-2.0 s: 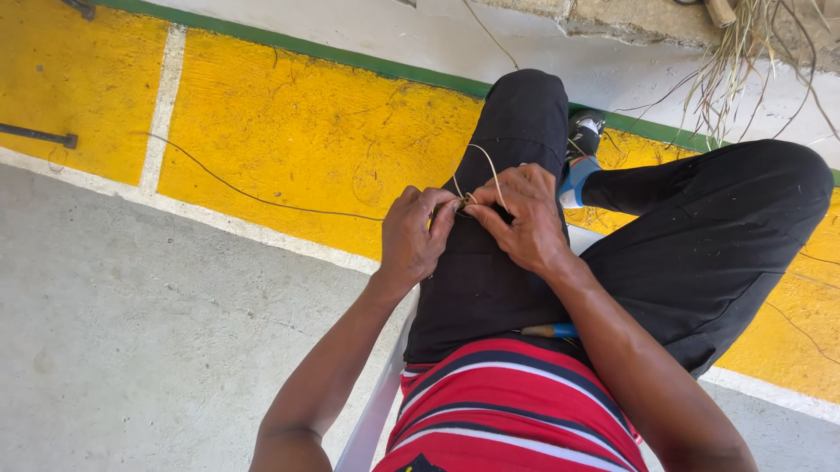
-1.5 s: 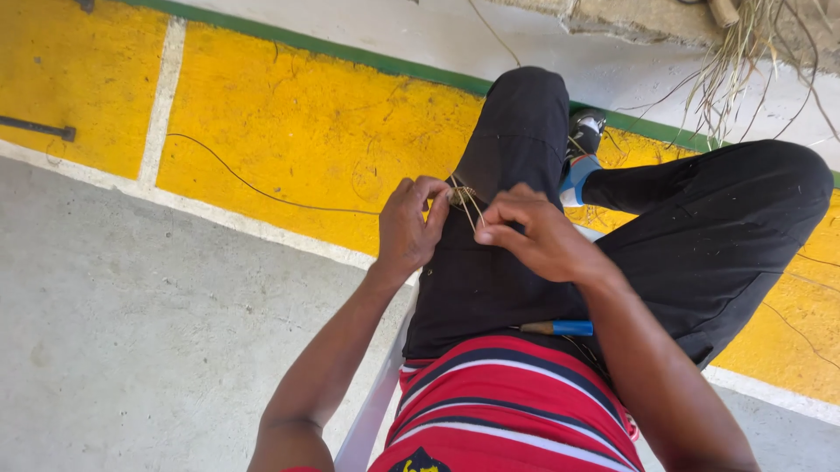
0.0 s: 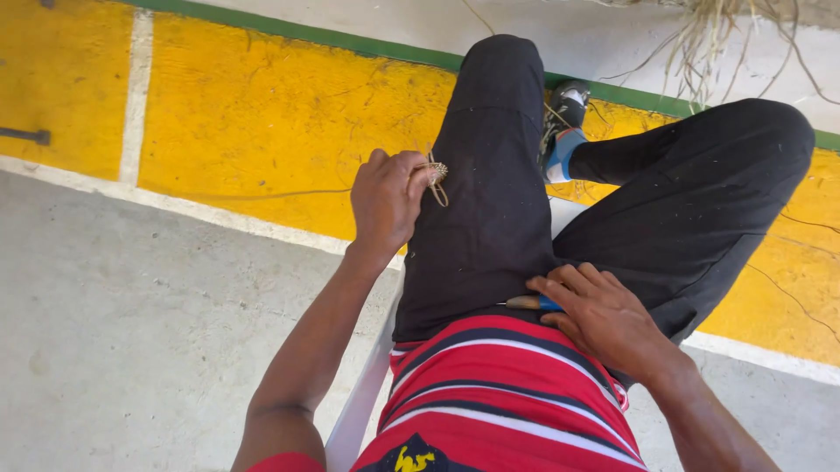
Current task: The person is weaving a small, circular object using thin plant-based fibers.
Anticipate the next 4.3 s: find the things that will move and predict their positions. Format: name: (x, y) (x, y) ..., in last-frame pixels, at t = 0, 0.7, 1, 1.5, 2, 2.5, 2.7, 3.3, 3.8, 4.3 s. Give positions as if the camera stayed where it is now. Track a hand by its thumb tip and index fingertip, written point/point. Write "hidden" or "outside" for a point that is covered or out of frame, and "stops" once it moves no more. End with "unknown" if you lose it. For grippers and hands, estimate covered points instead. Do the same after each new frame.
small round woven fiber piece: (436, 172) (441, 171) (453, 171) (450, 176) (456, 178) (434, 169) (438, 186) (454, 186) (436, 169) (461, 172)
blue-handled awl: (535, 303) (559, 268) (505, 215) (486, 217) (494, 216) (465, 299) (484, 295) stops
thin weaving fiber strand: (441, 198) (456, 198) (474, 159) (471, 152) (473, 154) (446, 206) (450, 227) (505, 238) (532, 129) (522, 244)
left hand: (432, 172)/(424, 166) (445, 177)/(432, 168) (457, 176)/(444, 166) (452, 180)/(441, 171) (456, 182)/(445, 175) (435, 175)/(424, 166) (440, 190)/(433, 178) (448, 189)/(449, 182) (426, 162)/(439, 156) (453, 176)/(463, 163)
right hand: (546, 321)/(533, 283) (595, 283)/(577, 254) (495, 223)/(493, 183) (478, 225)/(475, 185) (479, 209)/(474, 179) (469, 303)/(469, 266) (467, 188)/(465, 170) (477, 160)/(476, 164) (806, 78)/(758, 77) (517, 157)/(501, 180)

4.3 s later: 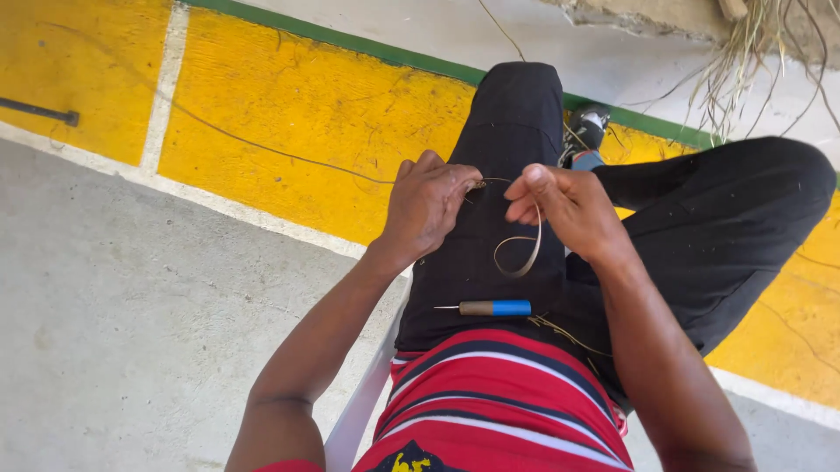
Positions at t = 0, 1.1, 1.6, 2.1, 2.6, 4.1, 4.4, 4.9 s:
small round woven fiber piece: (475, 185) (505, 136) (506, 138) (504, 138) (506, 145) (493, 145) (477, 159) (486, 155)
thin weaving fiber strand: (532, 260) (600, 38) (598, 50) (592, 54) (536, 200) (558, 114) (534, 148) (522, 116)
left hand: (467, 189)/(478, 176) (499, 132)/(511, 125) (504, 131)/(515, 122) (505, 130)/(514, 120) (504, 146)/(515, 132) (483, 139)/(460, 128) (467, 160)/(468, 147) (479, 151)/(486, 145)
right hand: (531, 174)/(514, 195) (527, 143)/(537, 134) (522, 146)/(528, 140) (519, 149)/(525, 141) (529, 150)/(528, 137) (509, 156)/(516, 145) (493, 175)/(494, 161) (499, 148)/(500, 134)

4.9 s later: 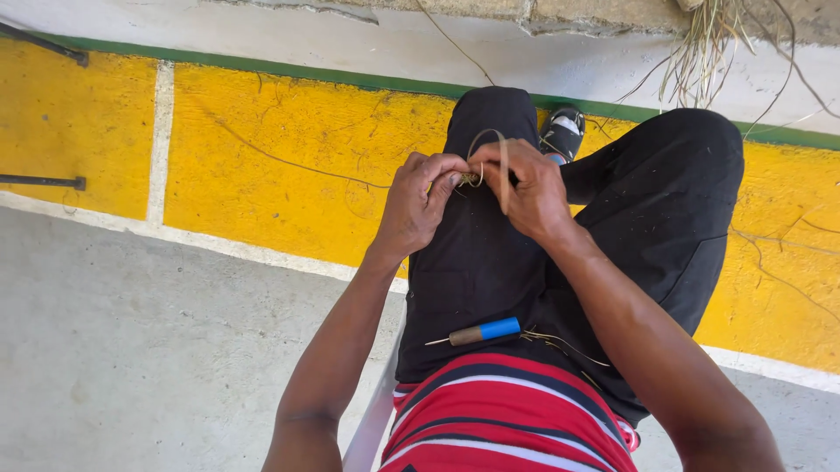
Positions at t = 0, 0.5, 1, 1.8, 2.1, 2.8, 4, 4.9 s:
small round woven fiber piece: (469, 177) (471, 173) (501, 181) (548, 194) (561, 207) (539, 172) (577, 184) hidden
thin weaving fiber strand: (499, 136) (514, 122) (546, 103) (653, 123) (680, 112) (629, 121) (610, 242) (618, 247)
left hand: (461, 174)/(467, 168) (463, 174)/(474, 164) (494, 188)/(509, 179) (542, 179)/(552, 177) (562, 191)/(570, 188) (537, 161)/(548, 148) (565, 188)/(577, 182) (577, 197)/(601, 186)
right hand: (481, 168)/(480, 155) (499, 154)/(501, 146) (510, 64)/(498, 82) (615, 195)/(637, 174) (598, 209)/(612, 199) (555, 176)/(566, 159) (596, 178)/(598, 172) (614, 137)/(615, 128)

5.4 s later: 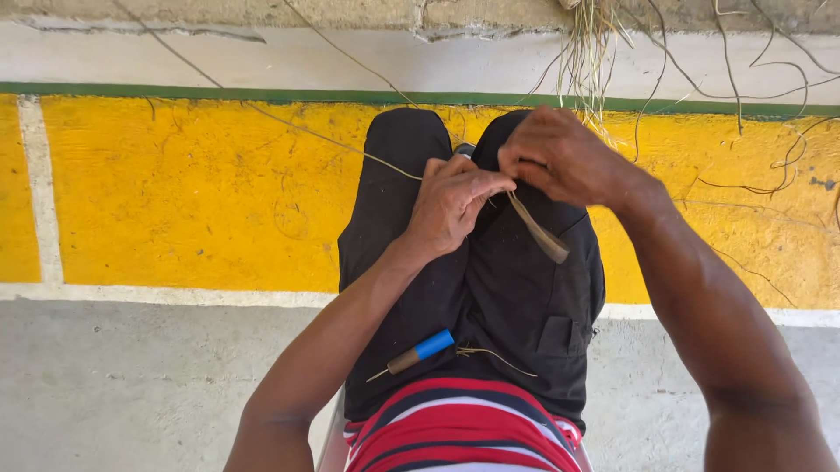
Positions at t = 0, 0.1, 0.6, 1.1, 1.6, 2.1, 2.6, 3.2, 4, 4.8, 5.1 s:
small round woven fiber piece: hidden hidden hidden (500, 194) (498, 192) (500, 192) (498, 190) (499, 191) (499, 192) (432, 188) (438, 184)
thin weaving fiber strand: (541, 236) (536, 240) (521, 218) (537, 170) (556, 115) (556, 122) (549, 119) (556, 118) (547, 141) (453, 244) (467, 225)
left hand: (494, 195)/(510, 183) (498, 195)/(511, 186) (501, 194)/(516, 186) (491, 189)/(502, 178) (488, 186)/(504, 179) (489, 183)/(504, 177) (492, 183)/(506, 174) (495, 187)/(507, 173) (488, 187)/(502, 174) (428, 190)/(424, 180) (428, 189)/(431, 181)
right hand: (512, 168)/(511, 159) (539, 105)/(543, 101) (515, 123)/(515, 122) unknown

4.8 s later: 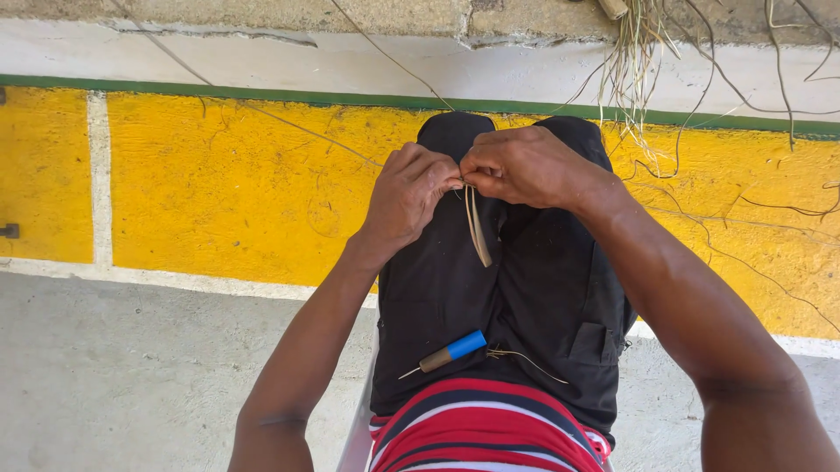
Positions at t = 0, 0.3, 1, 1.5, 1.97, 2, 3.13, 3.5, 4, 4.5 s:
small round woven fiber piece: (461, 184) (467, 181) (442, 183) (435, 182) (443, 177) (442, 175) (426, 189) (429, 191) (437, 199) (402, 176)
thin weaving fiber strand: (479, 240) (493, 223) (470, 214) (474, 193) (500, 184) (496, 189) (461, 209) (450, 224) (429, 139) (376, 111)
left hand: (457, 186)/(454, 176) (456, 185)/(460, 177) (435, 181)/(428, 170) (427, 180)/(427, 173) (435, 178)/(437, 171) (436, 178)/(436, 171) (419, 192)/(425, 185) (421, 196)/(434, 184) (430, 210)/(443, 198) (392, 167)/(391, 146)
right hand: (473, 181)/(469, 172) (483, 142)/(480, 140) (452, 186)/(458, 178) (457, 172)/(452, 164) (448, 153)/(450, 153) (446, 149)/(448, 149) (448, 169)/(435, 162) (450, 179)/(441, 155) outside/(410, 16) unknown

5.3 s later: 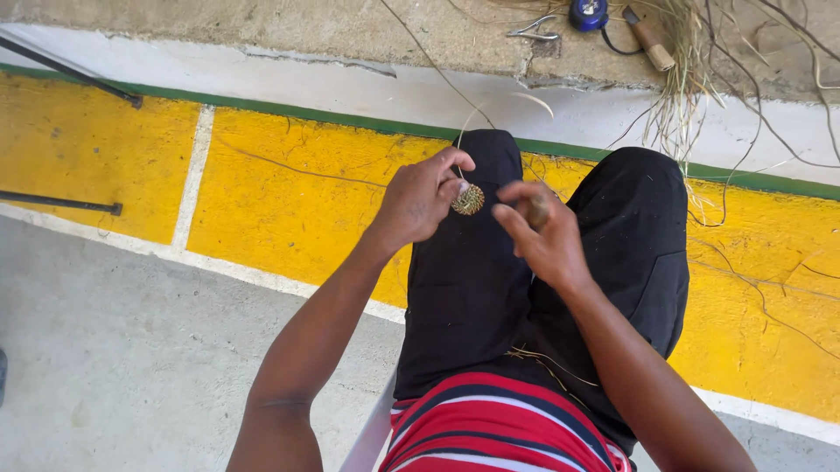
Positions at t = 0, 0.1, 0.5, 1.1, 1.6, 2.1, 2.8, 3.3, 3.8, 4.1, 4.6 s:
small round woven fiber piece: (467, 199) (469, 206) (478, 201) (466, 211) (465, 219) (467, 212) (468, 217) stops
blue-handled awl: (535, 212) (516, 199) (535, 198) (503, 239) (500, 244) (495, 241) (495, 243) (494, 248) (490, 240) (498, 246) (497, 244)
thin weaving fiber strand: (475, 111) (476, 135) (485, 137) (472, 143) (493, 150) (487, 142) (498, 158) (499, 165) (498, 172) stops
left hand: (462, 185)/(465, 166) (467, 187)/(470, 167) (472, 203)/(463, 187) (473, 215)/(475, 206) (470, 228)/(472, 216) (471, 219)/(473, 209) (476, 225)/(477, 213) stops
right hand: (504, 214)/(508, 210) (487, 201)/(490, 193) (496, 198)/(492, 198) (493, 241)/(489, 208) (491, 252)/(489, 221) (490, 249)/(480, 219) (489, 249)/(480, 217) (488, 254)/(484, 220) (489, 246)/(479, 225) (489, 251)/(481, 221) (489, 254)/(483, 225)

